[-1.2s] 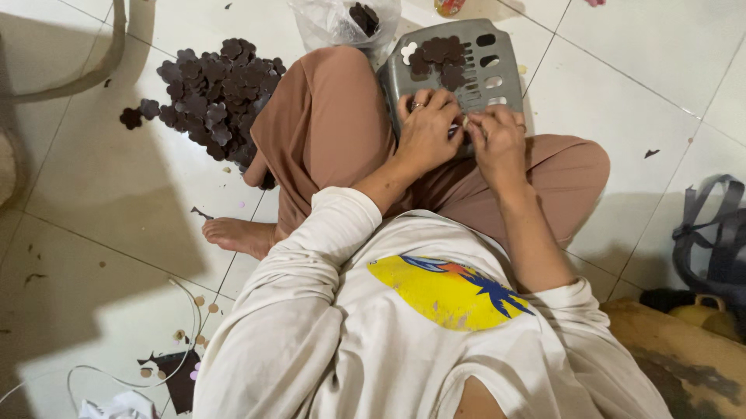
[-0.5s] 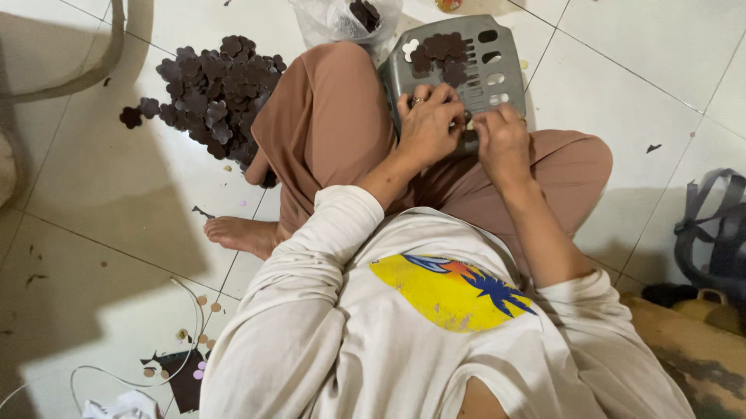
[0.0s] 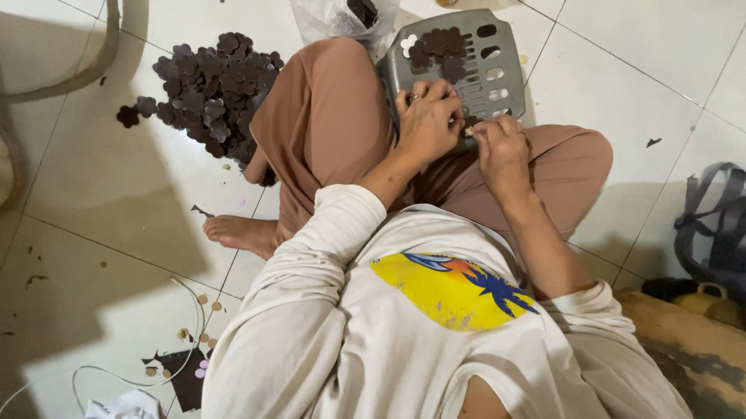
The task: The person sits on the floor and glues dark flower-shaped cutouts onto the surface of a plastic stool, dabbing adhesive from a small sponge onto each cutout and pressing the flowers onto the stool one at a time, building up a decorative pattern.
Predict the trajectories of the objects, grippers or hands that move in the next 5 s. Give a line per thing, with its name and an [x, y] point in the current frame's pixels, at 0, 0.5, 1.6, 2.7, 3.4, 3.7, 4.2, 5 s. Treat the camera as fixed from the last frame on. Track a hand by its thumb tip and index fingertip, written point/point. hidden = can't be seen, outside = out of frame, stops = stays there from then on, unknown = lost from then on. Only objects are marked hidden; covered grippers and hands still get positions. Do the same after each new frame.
small yellow sponge: [470, 130] [468, 125] hidden [479, 118] [463, 124] [464, 131] [469, 133] [470, 140]
right hand: [472, 126]/[473, 119] [471, 118]/[471, 112] [470, 123]/[462, 109] [470, 117]/[475, 93] [466, 121]/[464, 115] [469, 137]/[468, 129] [474, 134]/[474, 129] [466, 143]/[467, 121]

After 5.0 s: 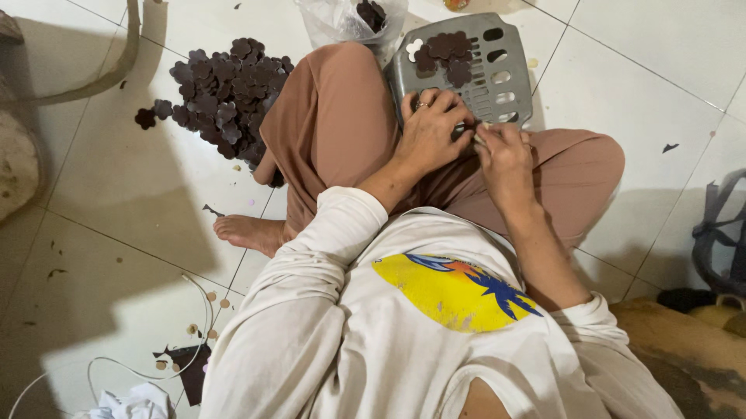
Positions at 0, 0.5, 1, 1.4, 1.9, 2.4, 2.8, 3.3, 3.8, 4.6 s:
small yellow sponge: [480, 144] [480, 148] [484, 127] [487, 108] [513, 107] hidden hidden hidden [488, 113] [510, 117]
left hand: [470, 132]/[468, 123] [471, 132]/[470, 122] [470, 129]/[465, 121] [473, 124]/[471, 115] [478, 136]/[482, 116] [464, 123]/[468, 109] [460, 125]/[468, 109] [461, 128]/[469, 112] [466, 127]/[473, 113] [468, 126]/[478, 110]
right hand: [476, 147]/[477, 124] [478, 147]/[479, 139] [479, 117]/[472, 111] [485, 93]/[482, 84] [515, 92]/[512, 80] [476, 96]/[480, 87] [473, 114]/[476, 89] [473, 120]/[467, 111] [491, 110]/[490, 101] [512, 105]/[509, 92]

